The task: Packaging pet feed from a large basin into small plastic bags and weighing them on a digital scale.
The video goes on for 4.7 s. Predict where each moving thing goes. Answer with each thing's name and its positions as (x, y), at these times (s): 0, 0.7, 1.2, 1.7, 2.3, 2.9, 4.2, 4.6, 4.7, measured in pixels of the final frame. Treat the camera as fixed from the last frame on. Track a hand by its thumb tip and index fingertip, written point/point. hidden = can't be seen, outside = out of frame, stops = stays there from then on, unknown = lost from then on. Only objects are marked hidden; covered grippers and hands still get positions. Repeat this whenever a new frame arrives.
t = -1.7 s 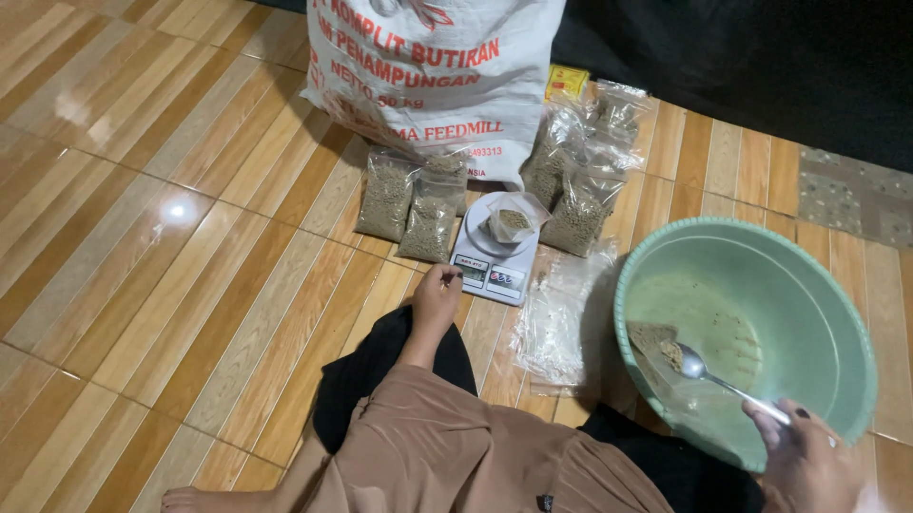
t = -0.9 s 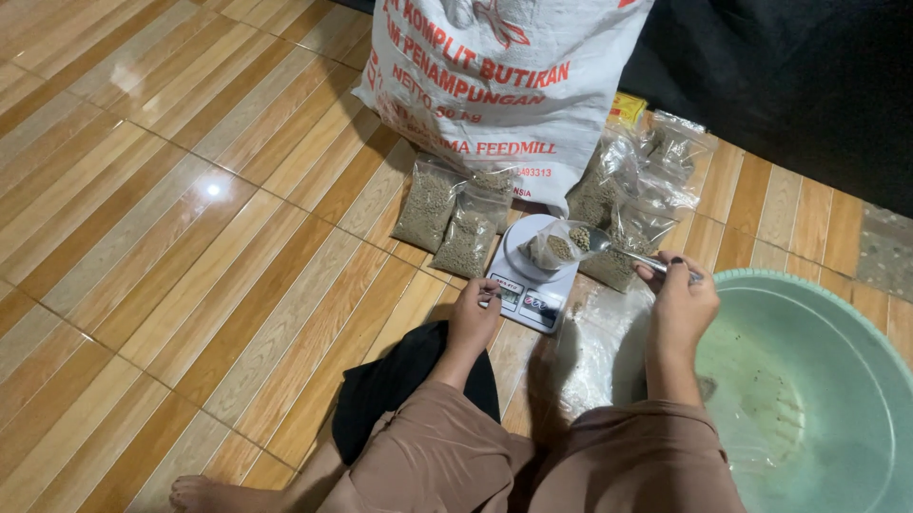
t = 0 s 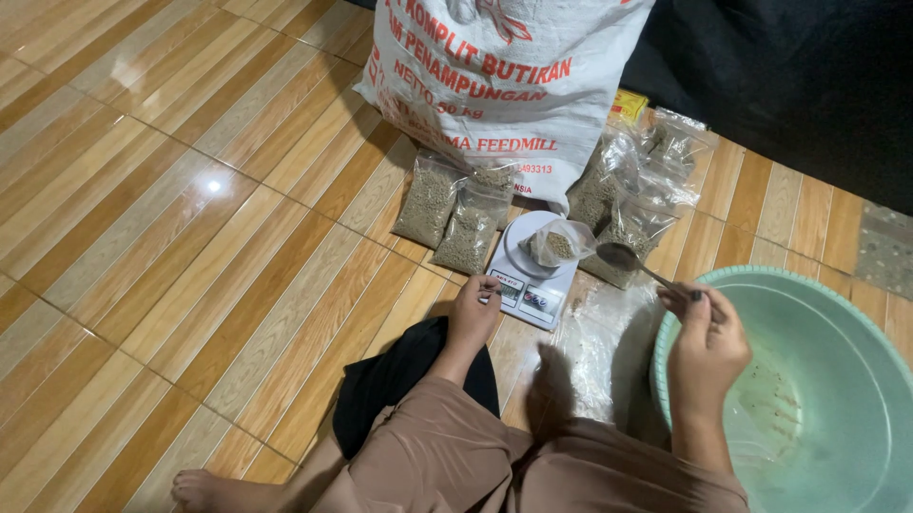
metal spoon: (651, 275) (819, 478) (802, 490) (741, 425) (726, 415) (744, 442) (755, 450) (761, 462) (763, 465)
small open bag of feed pellets: (556, 245) (556, 245) (556, 245) (556, 245) (556, 245) (556, 245) (571, 247) (683, 256) (710, 269)
left hand: (496, 299)/(497, 287) (492, 301)/(492, 287) (494, 303)/(494, 291) (491, 300)/(492, 290) (489, 299)/(491, 289) (490, 298)/(490, 286) (561, 209)/(557, 212) (684, 213)/(679, 212) (707, 216)/(701, 218)
right hand: (698, 298)/(687, 287) outside outside (771, 439)/(757, 427) (760, 430)/(749, 421) (800, 483)/(789, 472) (804, 493)/(795, 478) (810, 510)/(800, 492) outside/(801, 495)

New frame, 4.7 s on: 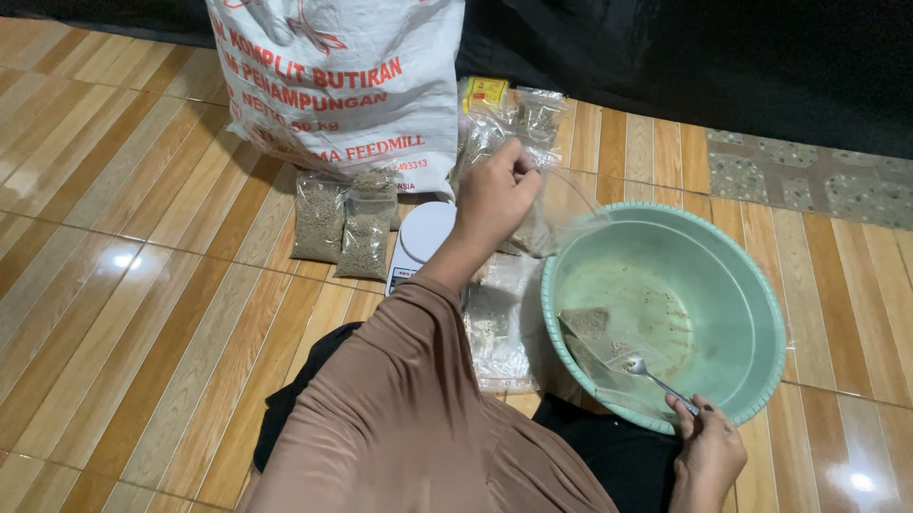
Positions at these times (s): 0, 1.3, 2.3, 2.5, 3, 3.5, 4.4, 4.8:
metal spoon: (666, 386) (699, 409) (653, 304) (651, 305) (709, 390) (651, 353) (628, 342) (655, 360)
small open bag of feed pellets: (542, 222) (611, 295) (608, 294) (605, 294) stops
larger clear bag with a little feed: (602, 351) (602, 351) (602, 351) (602, 351) (624, 358) (621, 363) (615, 365) (626, 365)
left hand: (529, 176)/(524, 179) (600, 285)/(594, 280) (597, 291)/(594, 283) (597, 293)/(593, 280) (627, 362)/(617, 339) (617, 332)/(614, 331) stops
right hand: (709, 417)/(700, 403) (753, 448)/(739, 440) (685, 322)/(673, 311) (679, 325)/(667, 313) (752, 422)/(736, 408) (669, 378)/(664, 366) (650, 345)/(646, 336) (700, 386)/(693, 373)

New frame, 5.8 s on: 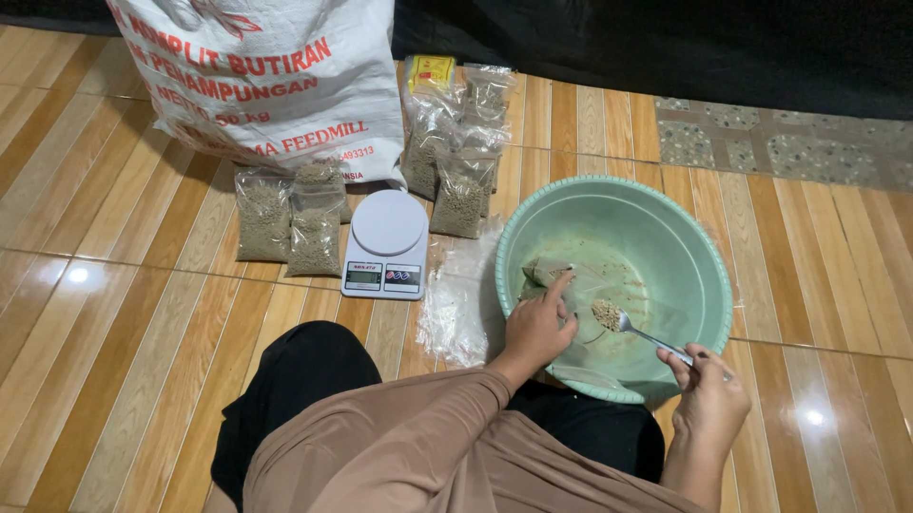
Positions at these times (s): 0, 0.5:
metal spoon: (646, 338) (623, 293)
left hand: (568, 318)/(569, 275) (576, 323)/(570, 294)
right hand: (705, 362)/(695, 350) (661, 307)/(654, 297)

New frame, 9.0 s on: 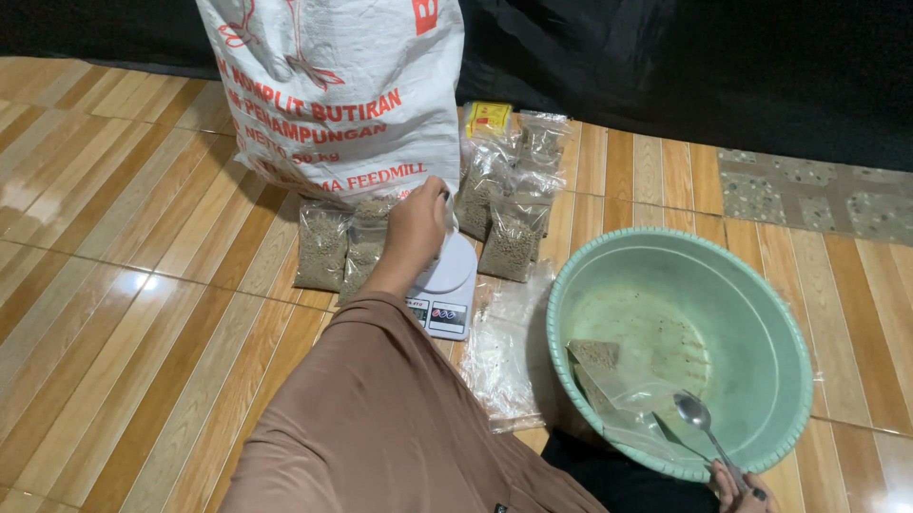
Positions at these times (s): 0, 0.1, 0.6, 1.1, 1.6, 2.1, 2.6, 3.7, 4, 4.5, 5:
metal spoon: (715, 443) (714, 442) (716, 431) (714, 424) (740, 443) (677, 425) (651, 380) (627, 365) (628, 368) (656, 395) (687, 432)
small open bag of feed pellets: (447, 217) (467, 219) (617, 286) (628, 300) (618, 331) (614, 329) (619, 322) (614, 322) stops
left hand: (443, 199)/(444, 197) (458, 192)/(460, 190) (631, 247)/(635, 244) (625, 299)/(629, 292) (613, 348)/(618, 339) (620, 339)/(612, 342) (604, 302)/(602, 302) (596, 315)/(596, 312) stops
right hand: (757, 483)/(742, 471) (760, 491)/(747, 478) (756, 478)/(745, 463) (750, 467)/(741, 453) (772, 494)/(764, 477) (698, 457)/(690, 441) (661, 402)/(659, 387) (640, 373)/(637, 368) (644, 374)/(641, 371) (702, 419)/(689, 408) (742, 469)/(727, 451)

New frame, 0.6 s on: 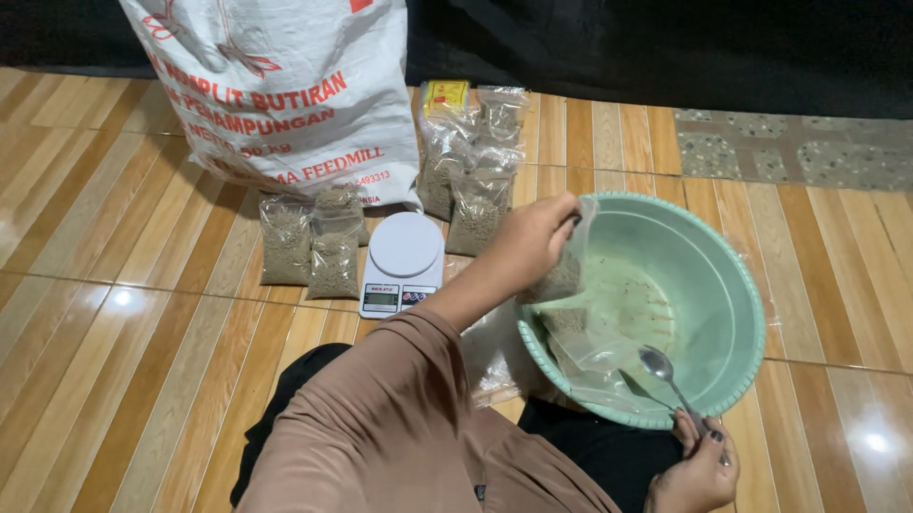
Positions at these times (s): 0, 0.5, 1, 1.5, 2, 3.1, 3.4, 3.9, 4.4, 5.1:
metal spoon: (678, 393) (677, 386) (699, 402) (636, 391) (612, 350) (593, 338) (596, 341) (622, 364) (652, 397) (640, 335)
small open bag of feed pellets: (561, 261) (582, 274) (578, 305) (573, 304) (579, 296) (572, 297) stops
left hand: (570, 221)/(574, 218) (579, 273)/(583, 266) (575, 323)/(579, 313) (579, 314)/(573, 317) (563, 279)/(561, 278) (555, 293)/(555, 289) (555, 293)/(554, 289) (555, 295)/(554, 288) (553, 294)/(552, 289) (557, 300)/(554, 287)
right hand: (717, 434)/(707, 421) (712, 424)/(703, 411) (731, 448)/(723, 432) (658, 420)/(650, 405) (622, 371)/(620, 356) (606, 345)/(603, 340) (612, 346)/(610, 342) (666, 383)/(654, 373) (704, 427)/(690, 411) (690, 360)/(680, 347)

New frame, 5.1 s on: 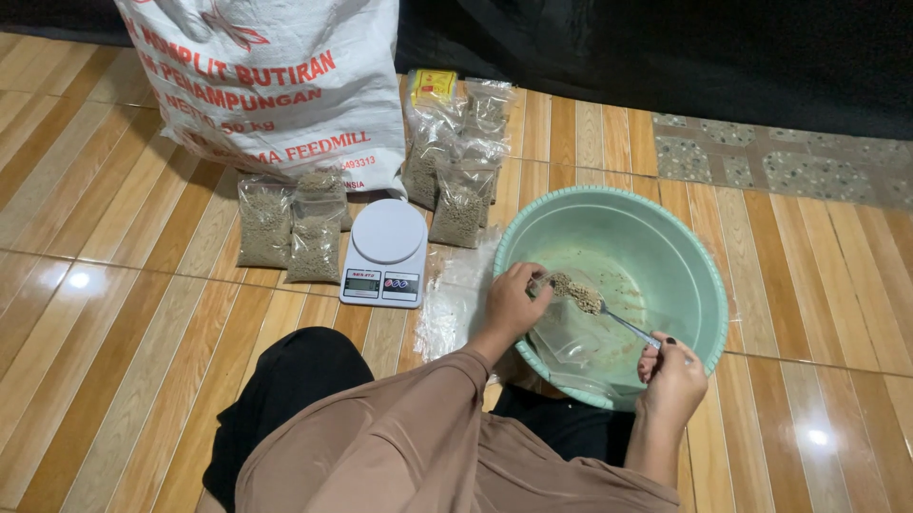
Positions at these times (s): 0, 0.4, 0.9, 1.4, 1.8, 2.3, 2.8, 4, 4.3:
metal spoon: (623, 322) (605, 299) (635, 331) (636, 380) (586, 334) (575, 326) (577, 326) (631, 381) (634, 383)
right hand: (670, 347)/(661, 334) (639, 310)/(628, 303) (665, 358)/(659, 345) (674, 399)/(661, 391) (603, 355)/(599, 340) (582, 334)/(581, 324) (584, 332)/(576, 326) (677, 408)/(666, 395) (681, 410)/(670, 398)

